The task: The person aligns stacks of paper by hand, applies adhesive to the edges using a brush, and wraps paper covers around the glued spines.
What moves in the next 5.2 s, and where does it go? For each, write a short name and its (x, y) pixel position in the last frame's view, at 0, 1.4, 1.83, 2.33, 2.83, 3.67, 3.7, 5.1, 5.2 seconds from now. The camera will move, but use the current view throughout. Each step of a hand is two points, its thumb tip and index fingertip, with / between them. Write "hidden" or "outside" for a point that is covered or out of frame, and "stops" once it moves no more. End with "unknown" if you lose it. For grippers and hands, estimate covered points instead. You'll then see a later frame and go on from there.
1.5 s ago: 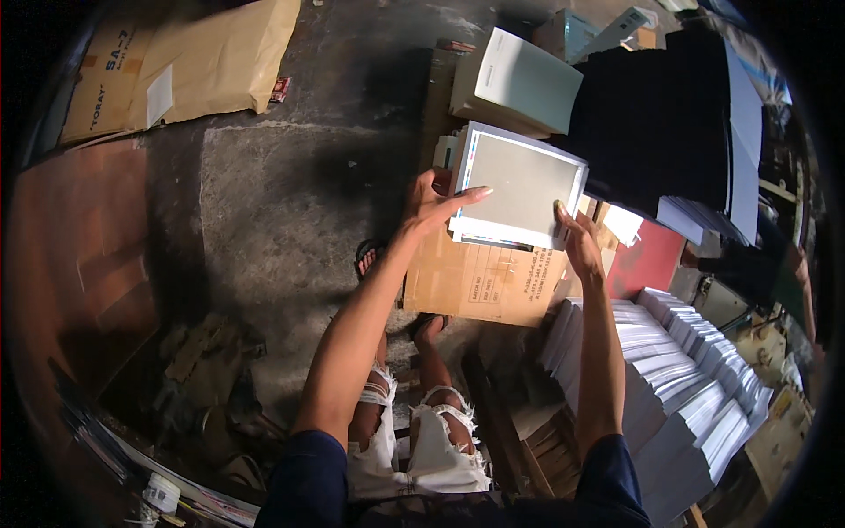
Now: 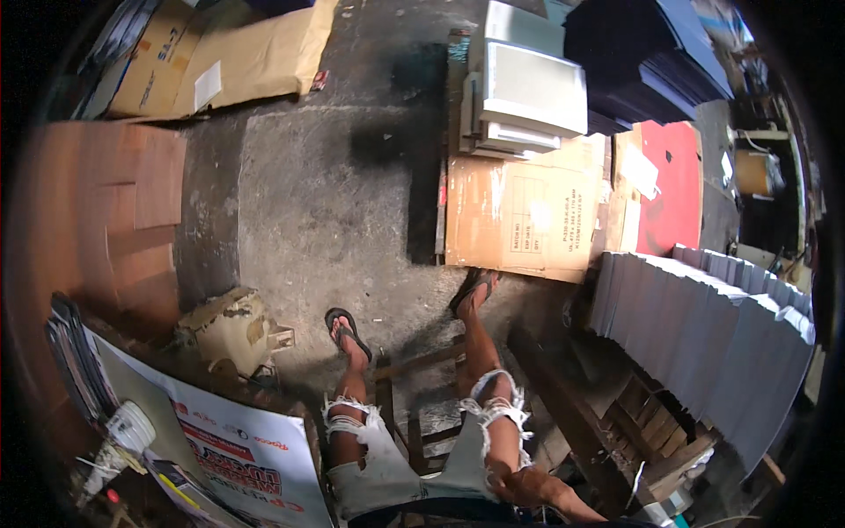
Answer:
dark grey book cover with white text: hidden outside outside (294, 386) (284, 519) stops
left hand: (369, 367)/(370, 368) outside outside outside outside outside outside outside outside
right hand: (496, 492)/(504, 483) (264, 518)/(217, 506) outside (291, 351)/(308, 317) (258, 500)/(249, 497) outside outside outside/(250, 526) outside

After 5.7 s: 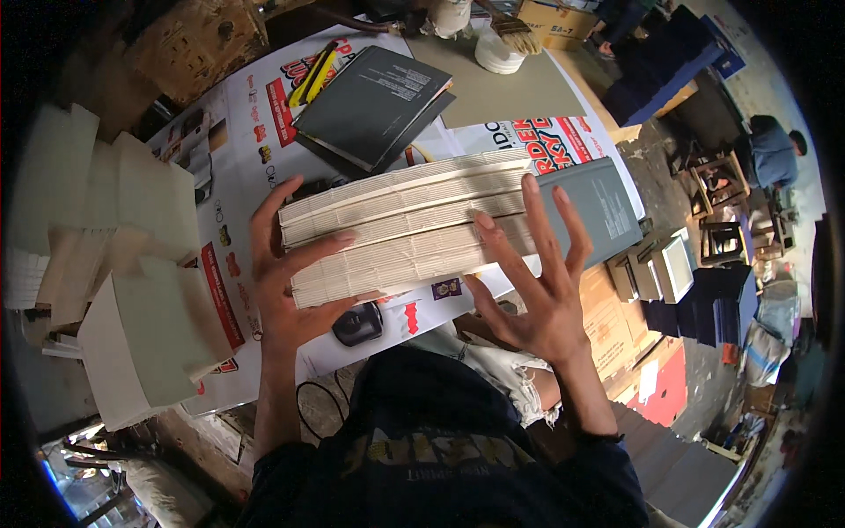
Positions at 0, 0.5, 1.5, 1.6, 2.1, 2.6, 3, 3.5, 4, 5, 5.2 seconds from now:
thick stack of cream sewn book blocks: (412, 227) (412, 233) (431, 237) (423, 235) (422, 236) (425, 236) (423, 241) (426, 243) (425, 235) (441, 240) (430, 241)
left hand: (381, 299)/(346, 229) (354, 277)/(288, 192) (386, 292)/(351, 245) (378, 290)/(343, 245) (365, 290)/(328, 244) (388, 302)/(307, 192) (391, 287)/(313, 205) (394, 297)/(312, 212) (395, 285)/(317, 216) (404, 289)/(329, 222) (394, 291)/(321, 230)
right hand: (484, 279)/(484, 227) (534, 296)/(527, 246) (569, 256)/(547, 167) (490, 286)/(530, 181) (477, 289)/(535, 180) (474, 284)/(526, 174) (476, 283)/(535, 170) (478, 293)/(552, 198) (521, 280)/(570, 183) unknown

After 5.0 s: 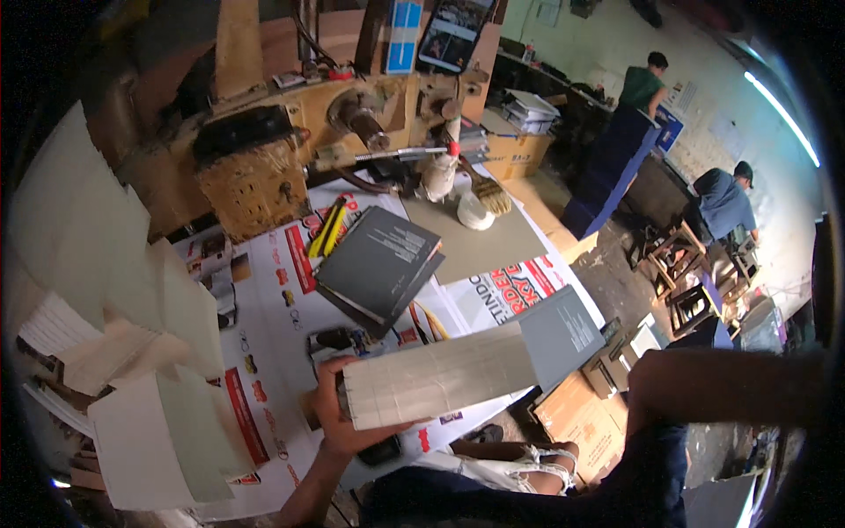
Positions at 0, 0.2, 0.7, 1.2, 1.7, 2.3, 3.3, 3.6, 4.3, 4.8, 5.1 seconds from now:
thick stack of cream sewn book blocks: (438, 376) (428, 378) (443, 394) (445, 398) (441, 395) (404, 395) (431, 380) (429, 377) (426, 381) (432, 379) (433, 376)
left hand: (413, 416)/(351, 366) (403, 419)/(342, 373) (319, 385)/(351, 389) (313, 394)/(358, 394) (320, 395)/(353, 392) (404, 425)/(345, 372) (412, 428)/(346, 360) (406, 422)/(342, 363) (397, 404)/(339, 361) (401, 409)/(338, 361) (410, 427)/(349, 366)
right hand: (735, 137)/(718, 112) (589, 1)/(583, 0) (471, 32)/(473, 17) (478, 34)/(480, 12) (467, 48)/(466, 32) (436, 421)/(404, 300) (483, 426)/(525, 346) (486, 437)/(509, 390) (438, 435)/(455, 395) (396, 467)/(377, 440) (426, 464)/(429, 445)

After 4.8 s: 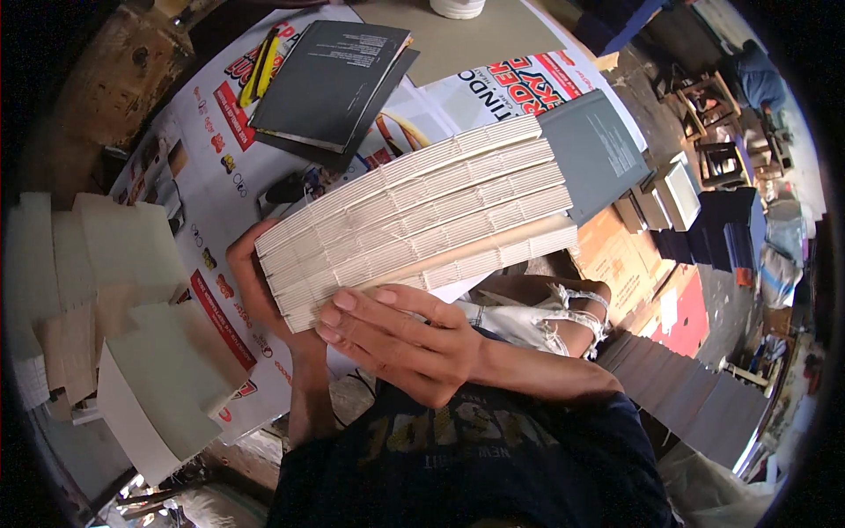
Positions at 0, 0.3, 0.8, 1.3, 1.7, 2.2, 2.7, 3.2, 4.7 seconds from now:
thick stack of cream sewn book blocks: (417, 222) (413, 219) (415, 225) (415, 226) (402, 228) (412, 230) (408, 230) (407, 234) (399, 241)
left hand: (372, 278)/(275, 223) (387, 307)/(280, 231) (393, 313)/(283, 243) (388, 289)/(281, 238) unknown
right hand: (384, 355)/(343, 331) (418, 357)/(414, 338) (463, 310)/(492, 257) (479, 309)/(541, 211) (441, 316)/(471, 222) (361, 374)/(338, 302) (465, 310)/(515, 182) (403, 341)/(428, 222) (411, 202)/(405, 185)

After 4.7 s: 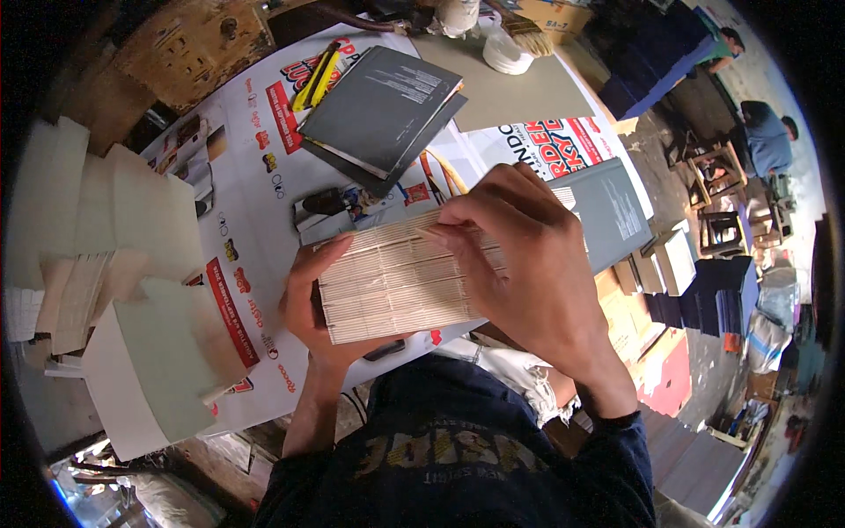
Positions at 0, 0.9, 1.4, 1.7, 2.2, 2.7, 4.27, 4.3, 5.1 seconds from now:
thick stack of cream sewn book blocks: (442, 268) (456, 260) (453, 263) (452, 253) (440, 248) (445, 249) (419, 313) (418, 306) (413, 266)
left hand: (423, 310)/(333, 241) (418, 303)/(323, 235) (400, 316)/(323, 258) (388, 301)/(321, 233) (391, 295)/(314, 223) (334, 272)/(380, 266) (386, 396)/(366, 310) (388, 385)/(363, 302) (388, 314)/(355, 258)
right hand: (462, 236)/(463, 220) (536, 301)/(573, 195) (520, 306)/(574, 194) (505, 318)/(537, 160) (480, 290)/(442, 189) (477, 291)/(467, 283) (485, 385)/(486, 285) (485, 375)/(488, 276) (478, 291)/(483, 226)

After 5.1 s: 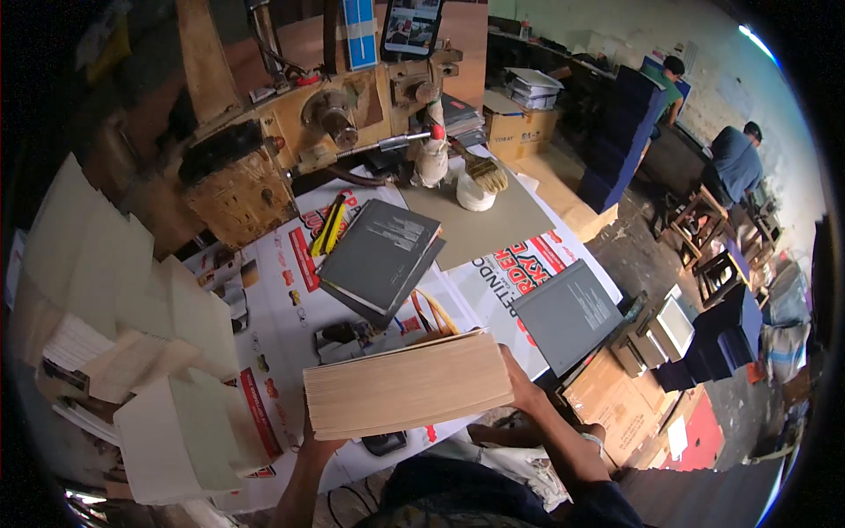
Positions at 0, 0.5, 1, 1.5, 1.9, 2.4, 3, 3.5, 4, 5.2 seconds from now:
thick stack of cream sewn book blocks: (408, 384) (411, 372) (409, 398) (393, 391) (405, 392) (437, 363) (443, 369) (436, 364) (431, 361) (426, 385)
left hand: (390, 423)/(362, 380) (390, 425)/(364, 388) (378, 443)/(351, 399) (382, 440)/(352, 394) (358, 438)/(307, 358) (423, 425)/(373, 354) (419, 414)/(384, 375) (420, 419)/(394, 390) (430, 411)/(377, 352) (383, 356)/(347, 304)
right hand: (463, 399)/(461, 347) (464, 401)/(461, 353) (467, 402)/(469, 340) (449, 373)/(421, 321) (475, 402)/(478, 350) (440, 423)/(448, 380) (460, 415)/(469, 368) (462, 409)/(472, 367) (456, 412)/(466, 363) (464, 453)/(452, 406)

